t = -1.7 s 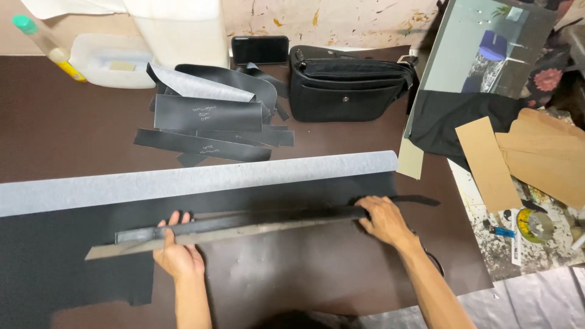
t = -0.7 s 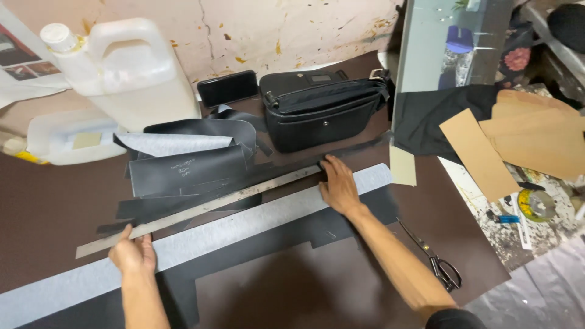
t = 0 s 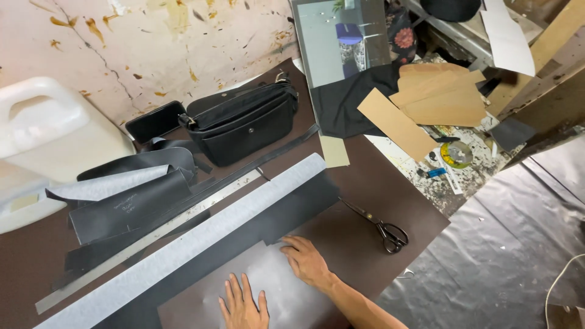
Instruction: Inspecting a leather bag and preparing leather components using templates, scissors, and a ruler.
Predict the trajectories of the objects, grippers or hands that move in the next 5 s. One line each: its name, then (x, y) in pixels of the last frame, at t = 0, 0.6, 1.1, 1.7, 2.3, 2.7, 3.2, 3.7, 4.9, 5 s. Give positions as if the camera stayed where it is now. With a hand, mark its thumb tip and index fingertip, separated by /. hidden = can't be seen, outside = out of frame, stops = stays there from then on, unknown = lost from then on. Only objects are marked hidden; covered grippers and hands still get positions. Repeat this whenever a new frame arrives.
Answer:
roll of black leather with white backing: (165, 262) (165, 262) (165, 262) (165, 262) (165, 262) (165, 262) (165, 262) (165, 262) (181, 309) (179, 304)
black lining fabric: (346, 105) (346, 105) (355, 87) (293, 121) (268, 284) (269, 291) (255, 303) (249, 316) (228, 326) (231, 323)
rectangular tan cardboard template: (397, 124) (397, 124) (394, 121) (368, 147) stops
right hand: (288, 253)/(282, 251) (347, 157)/(355, 146) (346, 112)/(351, 98) (345, 153)/(333, 153) (322, 256)/(319, 245) (323, 235)/(325, 236) (293, 253)/(279, 238) (326, 262)/(320, 257) (269, 311)/(248, 290) (268, 313)/(252, 314)

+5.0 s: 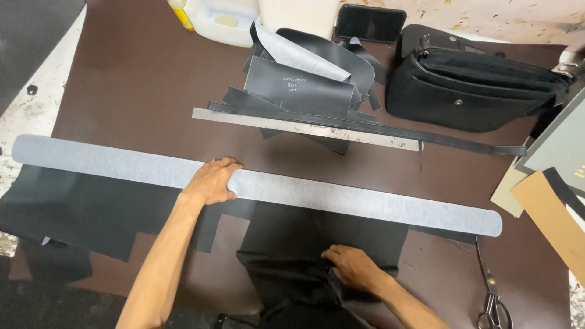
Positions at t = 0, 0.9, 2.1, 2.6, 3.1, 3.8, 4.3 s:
roll of black leather with white backing: (259, 186) (273, 189) (269, 169) (272, 162) (269, 184) (267, 181) (262, 202)
black lining fabric: (315, 256) (299, 258) stops
left hand: (233, 197)/(241, 166) (182, 180)/(191, 171) (182, 165)/(188, 157) (196, 163)/(191, 143) (194, 193)/(194, 165) (210, 198)/(201, 174) (180, 206)/(186, 199)
right hand: (336, 268)/(322, 256) (393, 216)/(388, 199) (400, 197)/(401, 190) (392, 192)/(397, 168) (388, 220)/(404, 206) (395, 213)/(408, 188) (396, 234)/(413, 217)

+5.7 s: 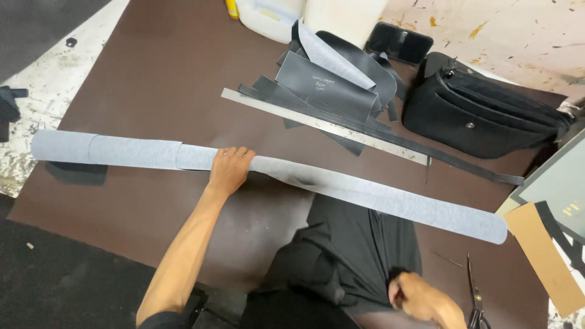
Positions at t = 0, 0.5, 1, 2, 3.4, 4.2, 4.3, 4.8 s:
roll of black leather with white backing: (272, 168) (271, 194) (276, 196) (262, 201) (318, 125) stops
black lining fabric: (352, 251) (343, 272) (358, 252) (358, 252) (360, 252) (335, 231) stops
left hand: (232, 165)/(248, 160) (251, 206)/(247, 185) (142, 162)/(103, 190) (139, 170)/(99, 186) (274, 207)/(262, 197) (254, 232)/(232, 223) (256, 238)/(236, 229) (250, 186)/(245, 175)
right hand: (406, 301)/(394, 309) (391, 268)/(391, 265) (417, 233)/(419, 214) (408, 233)/(413, 217) (446, 244)/(458, 242) (399, 303)/(419, 295) (400, 303)/(417, 298) (387, 305)/(393, 315)

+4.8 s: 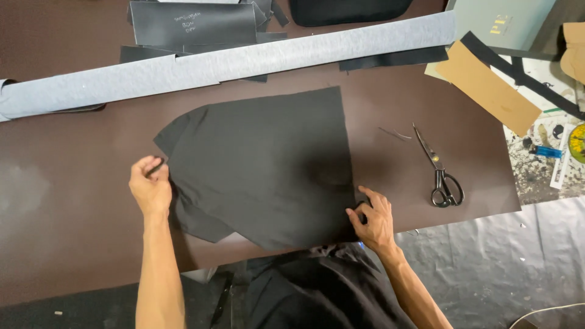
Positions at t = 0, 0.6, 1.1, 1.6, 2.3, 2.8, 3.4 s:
black lining fabric: (261, 169) (266, 172) (256, 144) (251, 144) (254, 150) (229, 137) (238, 136)
left hand: (165, 167)/(152, 159) (199, 237)/(165, 226) (149, 164)/(160, 159) (163, 167)/(163, 164) (165, 170)/(160, 173) (141, 148)/(145, 152) (164, 151)/(155, 158)
right hand: (348, 209)/(357, 215) (350, 227)/(350, 224) (358, 140)/(351, 148) (345, 156)/(356, 150) (348, 145)/(355, 146) (346, 115)/(351, 120) (344, 117)/(349, 118)

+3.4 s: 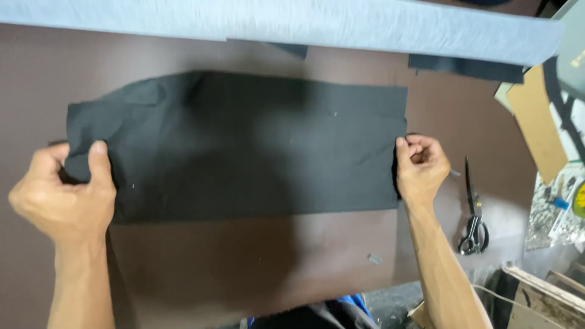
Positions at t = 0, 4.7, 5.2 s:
black lining fabric: (251, 146) (241, 142) (239, 145)
right hand: (402, 138)/(408, 141) (393, 123)/(409, 94) (393, 139)/(408, 114)

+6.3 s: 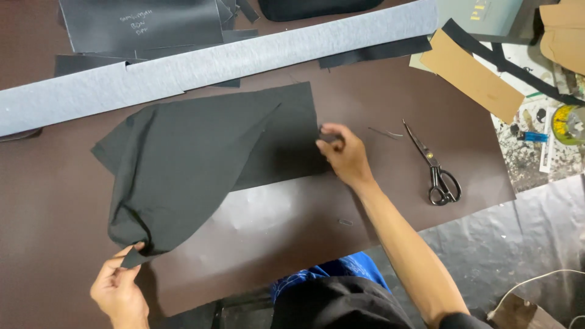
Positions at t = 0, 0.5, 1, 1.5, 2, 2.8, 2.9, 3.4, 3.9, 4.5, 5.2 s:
black lining fabric: (206, 155) (209, 156) (212, 156) (200, 149) (199, 152) (217, 153) (214, 157) (219, 163) (229, 205) (226, 202) (232, 175)
left hand: (141, 262)/(136, 261) (136, 253)/(130, 252) (142, 252)/(138, 249) (134, 259)/(130, 250) (133, 245)/(137, 251) (145, 252)/(138, 250) (137, 256)/(132, 256) (109, 266)/(107, 270) outside (107, 279)/(112, 261) (207, 171)/(166, 149)
right hand: (320, 143)/(324, 129) (309, 131)/(308, 124) (307, 115)/(308, 115) (317, 141)/(293, 127) (392, 146)/(394, 121) (340, 203)/(341, 183) (309, 190)/(304, 152) (287, 117)/(276, 119) (373, 207)/(361, 199) (353, 225)/(350, 219) (343, 187)/(351, 174)

